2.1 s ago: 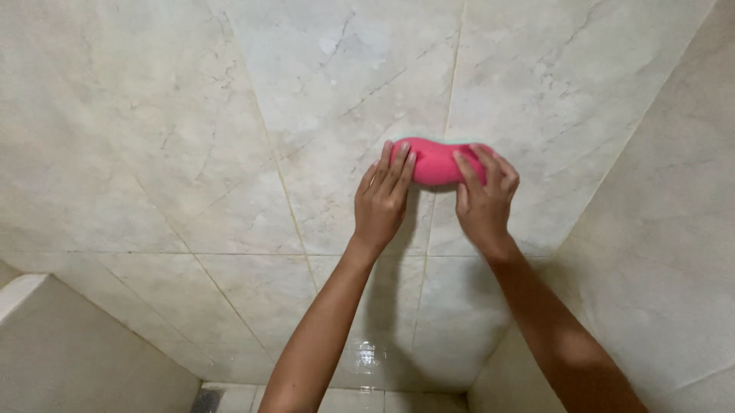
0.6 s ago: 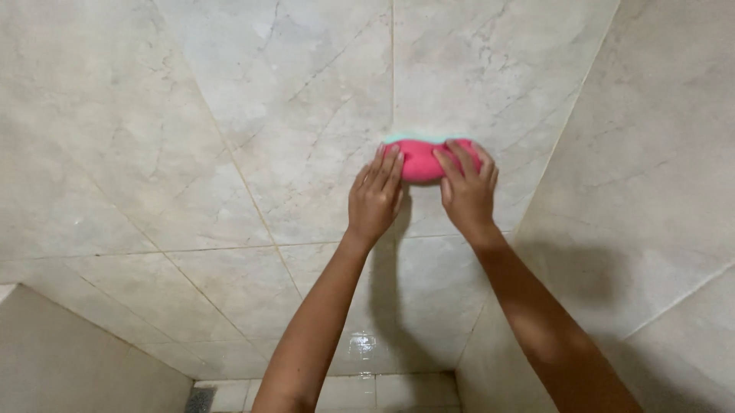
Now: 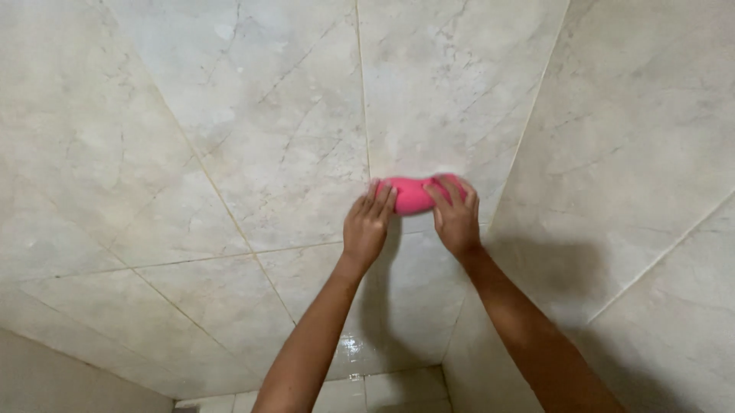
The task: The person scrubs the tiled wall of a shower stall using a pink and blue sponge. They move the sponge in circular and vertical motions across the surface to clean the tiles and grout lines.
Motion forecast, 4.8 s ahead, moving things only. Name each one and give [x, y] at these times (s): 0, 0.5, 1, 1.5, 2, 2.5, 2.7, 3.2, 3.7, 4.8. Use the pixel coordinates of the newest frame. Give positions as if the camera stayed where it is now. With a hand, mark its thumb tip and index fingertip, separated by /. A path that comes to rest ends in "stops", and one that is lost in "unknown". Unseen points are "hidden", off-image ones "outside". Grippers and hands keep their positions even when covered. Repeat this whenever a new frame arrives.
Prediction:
pink and blue sponge: [418, 194] [471, 105] [458, 221] [450, 127] [409, 211] [412, 196] [409, 203] [423, 251] [453, 226] [374, 260]
left hand: [381, 210]/[393, 187] [424, 127]/[440, 94] [432, 238]/[439, 221] [416, 144]/[425, 115] [394, 232]/[387, 209] [383, 214]/[372, 191] [383, 222]/[371, 202] [407, 273]/[394, 256] [438, 254]/[426, 226] [367, 296]/[349, 262]
right hand: [436, 206]/[426, 185] [486, 127]/[480, 93] [471, 234]/[466, 216] [466, 151]/[472, 114] [413, 235]/[417, 206] [422, 213]/[438, 185] [419, 216]/[429, 191] [435, 260]/[439, 237] [464, 241]/[469, 219] [384, 270]/[386, 249]

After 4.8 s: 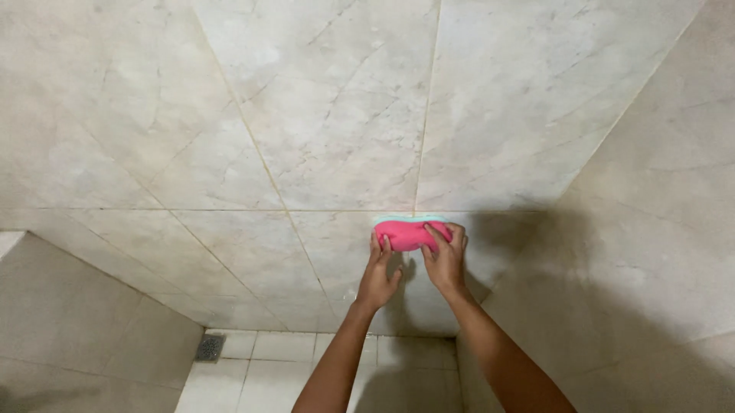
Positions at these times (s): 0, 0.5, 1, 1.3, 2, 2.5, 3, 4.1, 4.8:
pink and blue sponge: [411, 233] [386, 183] [355, 227] [320, 183] [317, 224] [282, 181] [315, 223] [390, 223] [419, 217]
left hand: [399, 269]/[384, 232] [369, 214]/[351, 177] [333, 257]/[325, 223] [298, 214]/[283, 177] [299, 250]/[288, 217] [269, 212]/[249, 176] [296, 251]/[288, 219] [370, 249]/[363, 219] [400, 247]/[395, 220]
right hand: [421, 245]/[427, 224] [396, 197]/[405, 173] [363, 235]/[368, 217] [332, 192]/[341, 173] [329, 233]/[336, 216] [295, 196]/[296, 173] [328, 232]/[330, 214] [403, 235]/[404, 216] [428, 227]/[429, 212]

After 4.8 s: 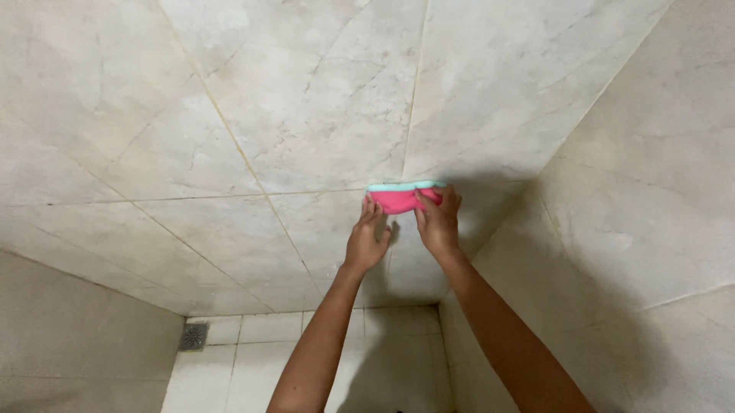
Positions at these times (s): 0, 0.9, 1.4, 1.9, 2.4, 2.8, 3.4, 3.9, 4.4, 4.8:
pink and blue sponge: [405, 197] [446, 176] [450, 214] [401, 228] [304, 237] [217, 202] outside [44, 100] outside [40, 132]
left hand: [387, 229]/[379, 201] [427, 213]/[420, 178] [433, 243]/[426, 208] [380, 248]/[352, 221] [283, 253]/[253, 233] [192, 220]/[160, 198] outside [47, 133]/outside outside [43, 162]/[7, 122]
right hand: [415, 208]/[416, 191] [456, 190]/[460, 169] [458, 225]/[464, 207] [411, 238]/[420, 218] [322, 258]/[315, 222] [252, 218]/[233, 184] outside [97, 132]/[39, 91] outside [80, 155]/[34, 125]

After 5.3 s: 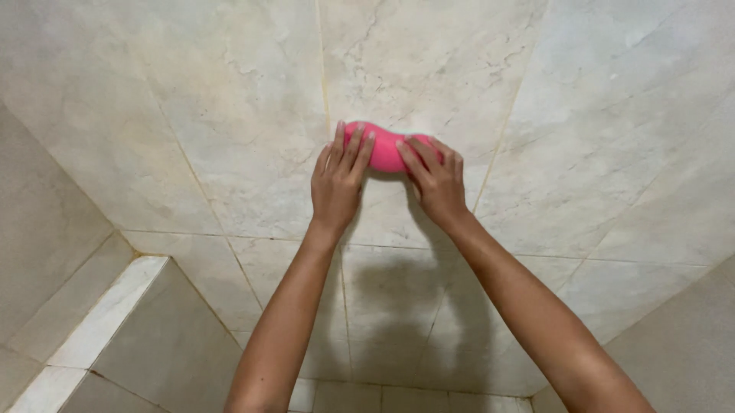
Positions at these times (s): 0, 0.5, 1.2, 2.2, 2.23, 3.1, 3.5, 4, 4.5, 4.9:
pink and blue sponge: [388, 150] [392, 197] [435, 149] [442, 176] [443, 169] [425, 213] [385, 175] [374, 242] [393, 203] [407, 198]
left hand: [355, 165]/[370, 134] [366, 209]/[375, 186] [404, 163]/[418, 134] [411, 189]/[425, 163] [412, 184]/[425, 158] [397, 224]/[410, 202] [356, 188]/[367, 164] [359, 263]/[358, 237] [366, 217]/[365, 194] [377, 210]/[384, 188]
right hand: [403, 174]/[397, 146] [407, 216]/[399, 193] [453, 170]/[449, 142] [460, 196]/[454, 172] [461, 192]/[455, 167] [444, 230]/[438, 209] [403, 195]/[393, 171] [390, 253]/[378, 238] [413, 216]/[404, 196] [426, 214]/[418, 194]

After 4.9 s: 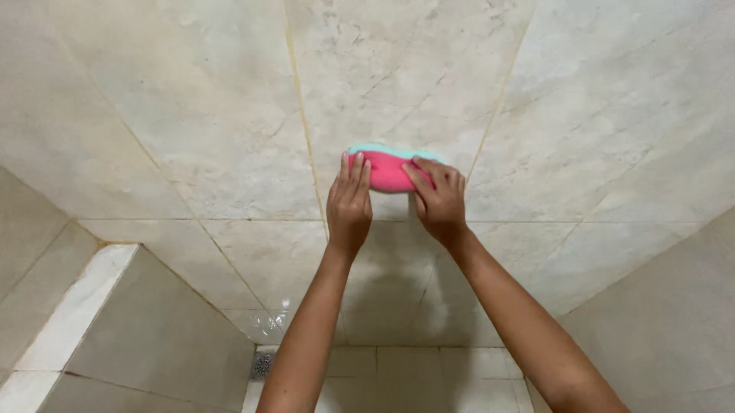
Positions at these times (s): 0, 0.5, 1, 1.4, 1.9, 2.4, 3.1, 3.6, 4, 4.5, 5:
pink and blue sponge: [393, 170] [408, 215] [437, 156] [429, 212] [440, 249] [470, 292] [460, 297] [399, 216] [373, 227] [357, 207] [361, 239]
left hand: [360, 184]/[367, 159] [381, 227]/[386, 209] [401, 170]/[414, 145] [399, 225]/[407, 207] [412, 266]/[385, 244] [439, 307]/[419, 289] [441, 313]/[410, 291] [393, 247]/[355, 215] [369, 261]/[341, 230] [348, 245]/[319, 209] [351, 268]/[332, 237]
right hand: [414, 187]/[405, 165] [429, 228]/[423, 212] [457, 172]/[452, 149] [449, 224]/[437, 206] [463, 266]/[458, 246] [489, 310]/[513, 279] [470, 316]/[499, 285] [410, 233]/[427, 208] [386, 245]/[389, 221] [370, 221]/[377, 197] [370, 252]/[373, 231]

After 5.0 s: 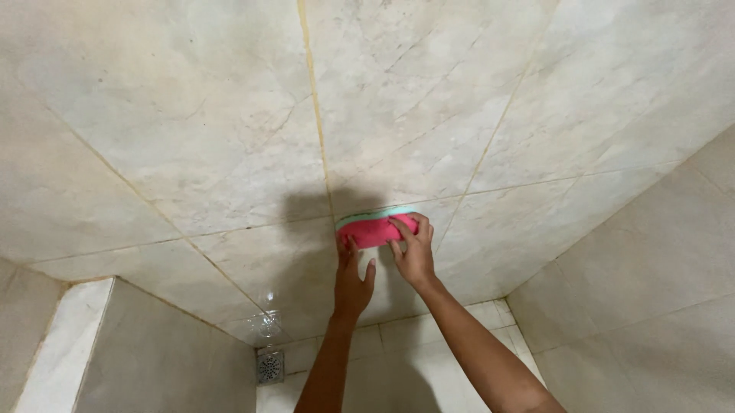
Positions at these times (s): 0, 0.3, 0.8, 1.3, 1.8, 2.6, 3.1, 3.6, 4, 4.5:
pink and blue sponge: [378, 228] [411, 197] [453, 211] [516, 178] [527, 199] [565, 195] [626, 159] [672, 156] [648, 175] [615, 157]
left hand: [372, 260]/[347, 232] [401, 238]/[377, 203] [444, 242]/[426, 213] [509, 213]/[487, 182] [519, 227]/[502, 202] [558, 222]/[545, 197] [617, 191]/[605, 159] [659, 193]/[647, 157] [638, 210]/[627, 175] [604, 188]/[600, 152]
right hand: [389, 241]/[390, 218] [422, 208]/[429, 186] [465, 222]/[468, 199] [524, 193]/[535, 167] [534, 210]/[541, 187] [572, 205]/[579, 182] [629, 172]/[647, 148] [679, 163]/[695, 139] [653, 187]/[667, 166] [611, 171]/[631, 145]

